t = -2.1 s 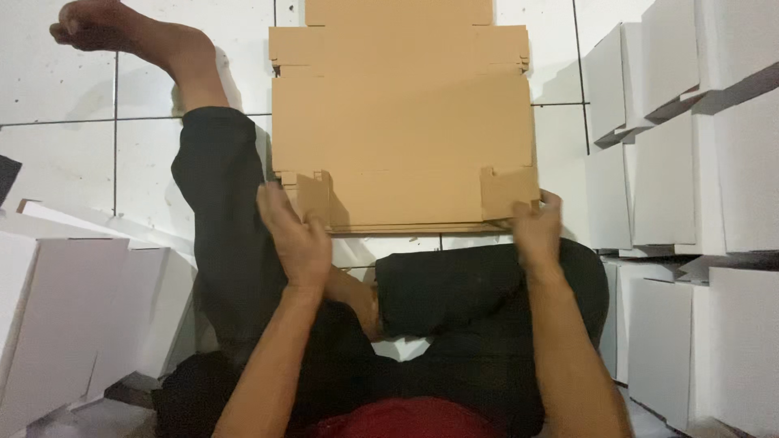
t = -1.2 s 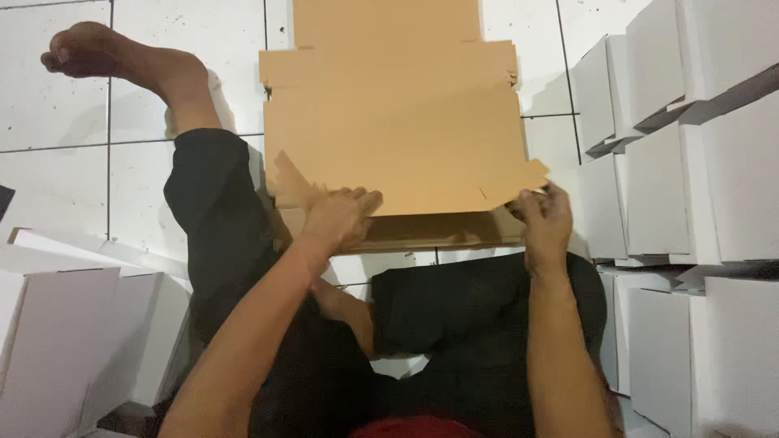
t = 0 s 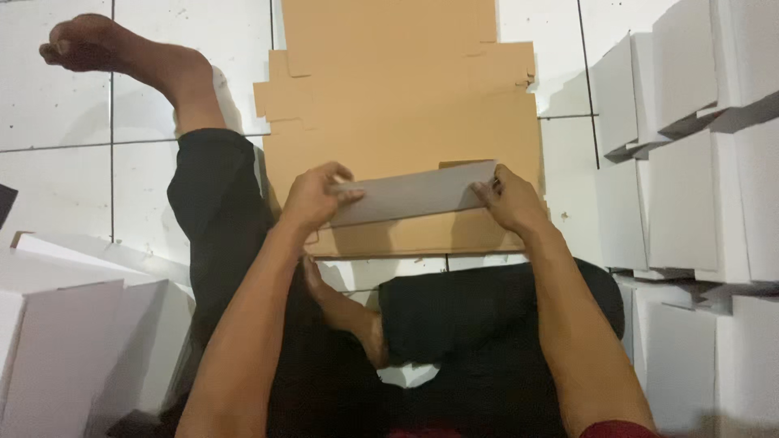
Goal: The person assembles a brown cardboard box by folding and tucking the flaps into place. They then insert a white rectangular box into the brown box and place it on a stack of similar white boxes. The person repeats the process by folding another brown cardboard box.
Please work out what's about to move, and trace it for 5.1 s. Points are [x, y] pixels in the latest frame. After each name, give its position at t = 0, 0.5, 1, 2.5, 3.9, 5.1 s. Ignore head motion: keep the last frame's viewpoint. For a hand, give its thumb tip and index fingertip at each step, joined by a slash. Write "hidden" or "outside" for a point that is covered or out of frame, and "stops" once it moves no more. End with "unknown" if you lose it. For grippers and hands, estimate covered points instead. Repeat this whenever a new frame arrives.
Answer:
brown and white cardboard box blank: [399, 129] [400, 122] [397, 126] [395, 131] [398, 148] [400, 150]
left hand: [360, 201]/[352, 183] [367, 181]/[348, 158] [415, 192]/[384, 159] [296, 89]/[292, 89] [346, 131]/[336, 121] [337, 120]/[321, 92]
right hand: [476, 191]/[491, 191] [463, 180]/[488, 163] [444, 192]/[483, 154] [464, 205]/[490, 186] [431, 98]/[448, 104] [451, 105]/[469, 91]

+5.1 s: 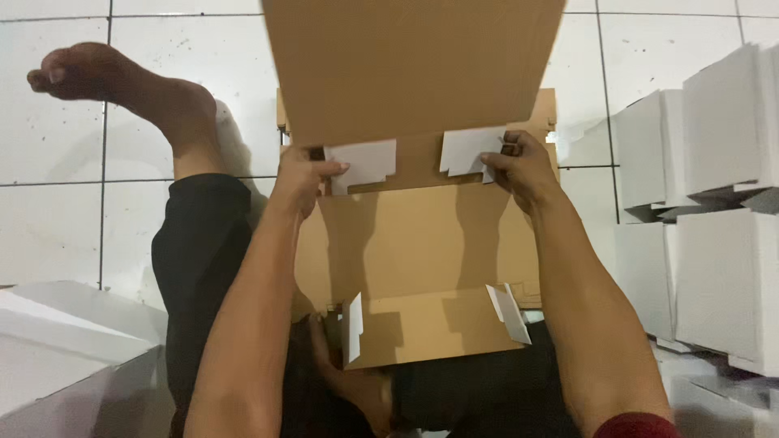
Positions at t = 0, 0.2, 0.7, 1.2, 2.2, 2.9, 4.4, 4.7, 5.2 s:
brown and white cardboard box blank: [420, 207] [425, 209] [439, 281] [431, 284] [434, 298] [422, 235] [418, 206] [418, 221] [415, 225]
left hand: [355, 176]/[337, 142] [351, 192]/[338, 160] [339, 245]/[335, 226] [329, 225]/[325, 201] [356, 204]/[339, 212] [281, 187]/[313, 179] [301, 216]/[311, 196] [294, 265]/[283, 216] [302, 331]/[308, 320]
right hand: [477, 162]/[495, 146] [508, 194]/[508, 184] [537, 220]/[518, 205] [507, 219]/[511, 197] [497, 230]/[505, 205] [569, 166]/[513, 172] [495, 137]/[492, 151] [487, 138]/[484, 153] [490, 146]/[485, 162]

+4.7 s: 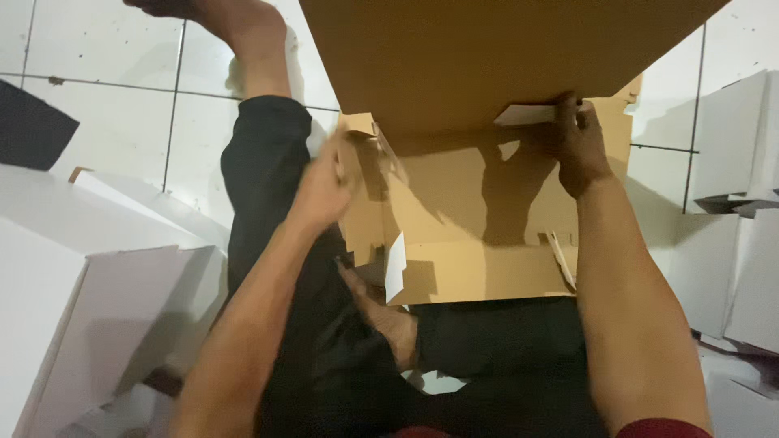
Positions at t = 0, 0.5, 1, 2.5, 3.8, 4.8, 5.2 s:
left hand: [348, 188]/[344, 139] [342, 257]/[350, 248] [380, 256]/[368, 229] [361, 214]/[356, 178] stops
right hand: [566, 88]/[555, 110] [571, 94]/[558, 116] [568, 97]/[562, 123] [585, 165]/[605, 129] [567, 263]/[599, 232] [593, 267]/[601, 235] [578, 242]/[600, 234]

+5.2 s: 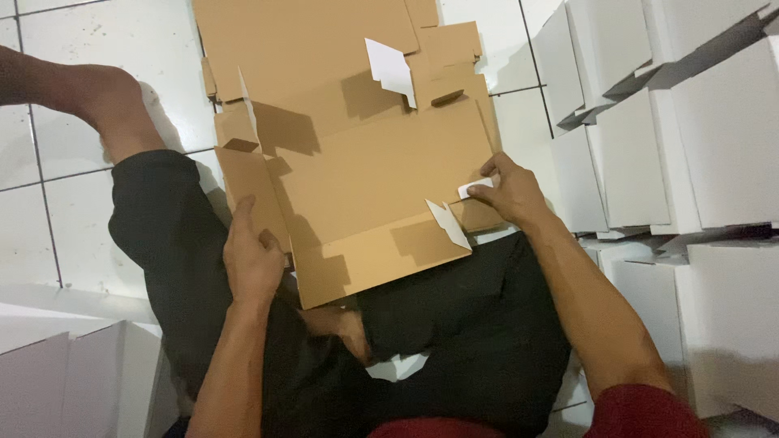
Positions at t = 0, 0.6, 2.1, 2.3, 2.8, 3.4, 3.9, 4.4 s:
brown and white cardboard box blank: [353, 153] [344, 163] [352, 155] [345, 157] [345, 149] [354, 174] [353, 173] [349, 169]
left hand: [264, 236]/[246, 200] [292, 243]/[274, 196] [289, 120]/[272, 84] [384, 42]/[363, 17] [374, 71]/[377, 61] [426, 162]/[437, 131] [428, 160]/[439, 148] [422, 163]/[448, 152]
right hand: [469, 193]/[485, 180] [441, 198]/[453, 184] [458, 188]/[484, 174] [468, 189]/[468, 190] [470, 184]/[473, 189] [503, 207]/[520, 183] [471, 213]/[476, 220] [447, 159]/[446, 179]

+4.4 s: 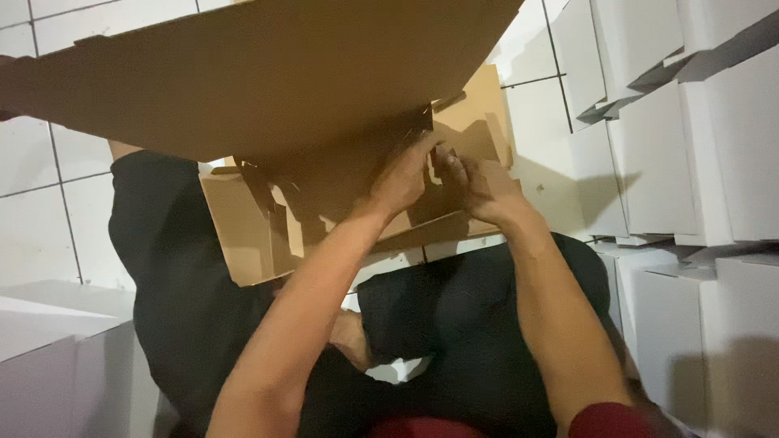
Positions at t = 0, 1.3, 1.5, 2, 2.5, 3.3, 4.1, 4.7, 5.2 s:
brown and white cardboard box blank: [347, 170] [344, 156] [341, 154] [337, 153] [339, 159] [342, 160] [343, 163] [361, 164] [364, 168]
left hand: [423, 164]/[450, 152] [427, 136]/[433, 125] [413, 129]/[420, 132] [399, 130]/[403, 108] [405, 155]/[415, 136] [414, 168]/[426, 153] [429, 162]/[430, 136] [438, 195]/[444, 146] [432, 241]/[433, 237]
right hand: [449, 160]/[450, 180] [455, 183]/[460, 194] [439, 173]/[457, 205] [431, 177]/[430, 184] [438, 187]/[438, 191] [439, 185]/[439, 189] [434, 184]/[428, 177] [457, 154]/[452, 181] [448, 168]/[452, 184]

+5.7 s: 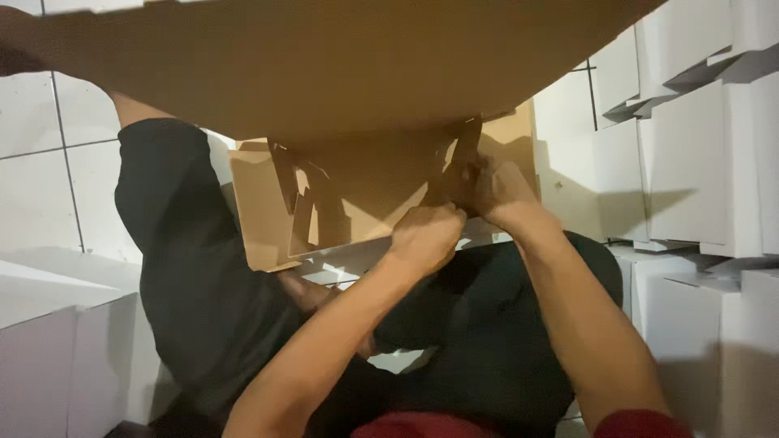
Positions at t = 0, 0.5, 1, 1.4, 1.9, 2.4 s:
brown and white cardboard box blank: [377, 158] [377, 153] [377, 157] [380, 168] [374, 169] [367, 172]
left hand: [446, 237]/[447, 237] [335, 198]/[299, 182] [301, 198]/[287, 173] [291, 232]/[284, 206] [290, 248]/[284, 218] [292, 238]/[290, 223]
right hand: [465, 189]/[473, 186] [460, 181]/[465, 186] [460, 178]/[472, 164] [479, 201]/[477, 186] [479, 188]/[488, 175] [453, 157]/[458, 150]

